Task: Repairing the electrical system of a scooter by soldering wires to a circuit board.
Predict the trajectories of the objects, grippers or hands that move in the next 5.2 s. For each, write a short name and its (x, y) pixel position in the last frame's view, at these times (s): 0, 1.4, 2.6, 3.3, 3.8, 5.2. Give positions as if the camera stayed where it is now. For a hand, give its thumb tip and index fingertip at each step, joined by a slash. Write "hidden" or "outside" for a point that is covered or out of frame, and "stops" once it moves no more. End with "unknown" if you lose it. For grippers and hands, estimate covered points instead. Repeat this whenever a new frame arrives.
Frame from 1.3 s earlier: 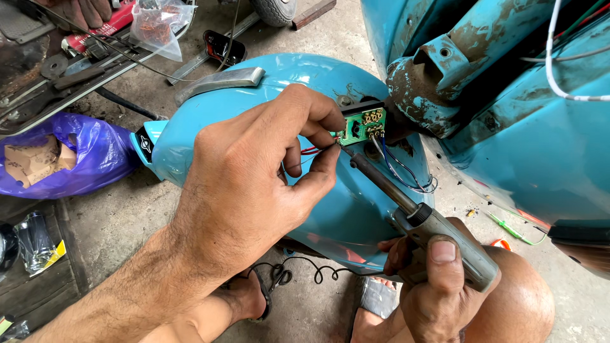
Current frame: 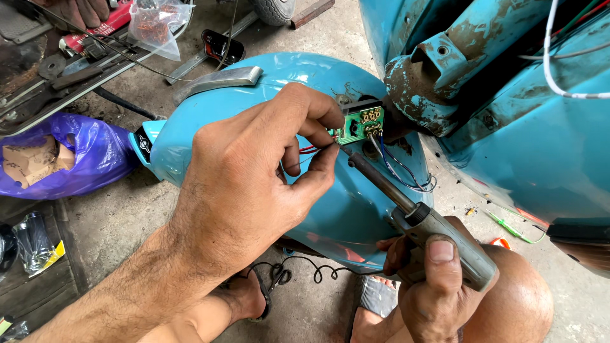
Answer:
gray soldering iron: (425, 224) (431, 223) (444, 220) (433, 219) (430, 219) (427, 219)
thin solder wire: (303, 162) (307, 156) (357, 141) (321, 162) hidden hidden
left hand: (326, 152)/(331, 131) (328, 145)/(333, 124) (344, 138)/(351, 134) (335, 124)/(364, 107) (335, 123)/(365, 111) (330, 128)/(363, 115)
right hand: (442, 245)/(412, 238) (447, 246)/(417, 230) (465, 237)/(420, 231) (448, 234)/(411, 231) (447, 235)/(410, 229) (442, 234)/(409, 230)

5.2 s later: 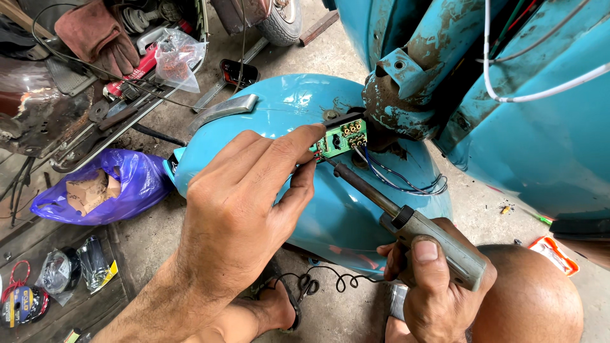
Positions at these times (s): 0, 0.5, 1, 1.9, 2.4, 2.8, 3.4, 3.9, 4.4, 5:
left hand: (298, 150)/(320, 137) (302, 149)/(321, 140) (295, 146)/(321, 124) (299, 146)/(323, 129) (299, 146)/(322, 135) (303, 145)/(325, 132) (308, 144)/(326, 131) (302, 148)/(327, 127) (301, 146)/(327, 126) (298, 147)/(318, 126)

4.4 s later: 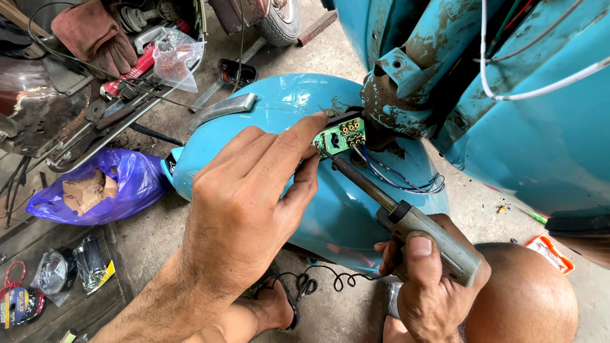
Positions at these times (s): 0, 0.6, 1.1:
gray soldering iron: (407, 217) (408, 217) (431, 235)
thin solder wire: hidden (281, 186) (223, 213)
left hand: (300, 144)/(325, 124) (296, 145)/(316, 124) (228, 210)/(203, 141)
right hand: (418, 234)/(395, 233) (420, 231)/(398, 227) (446, 258)/(408, 253)

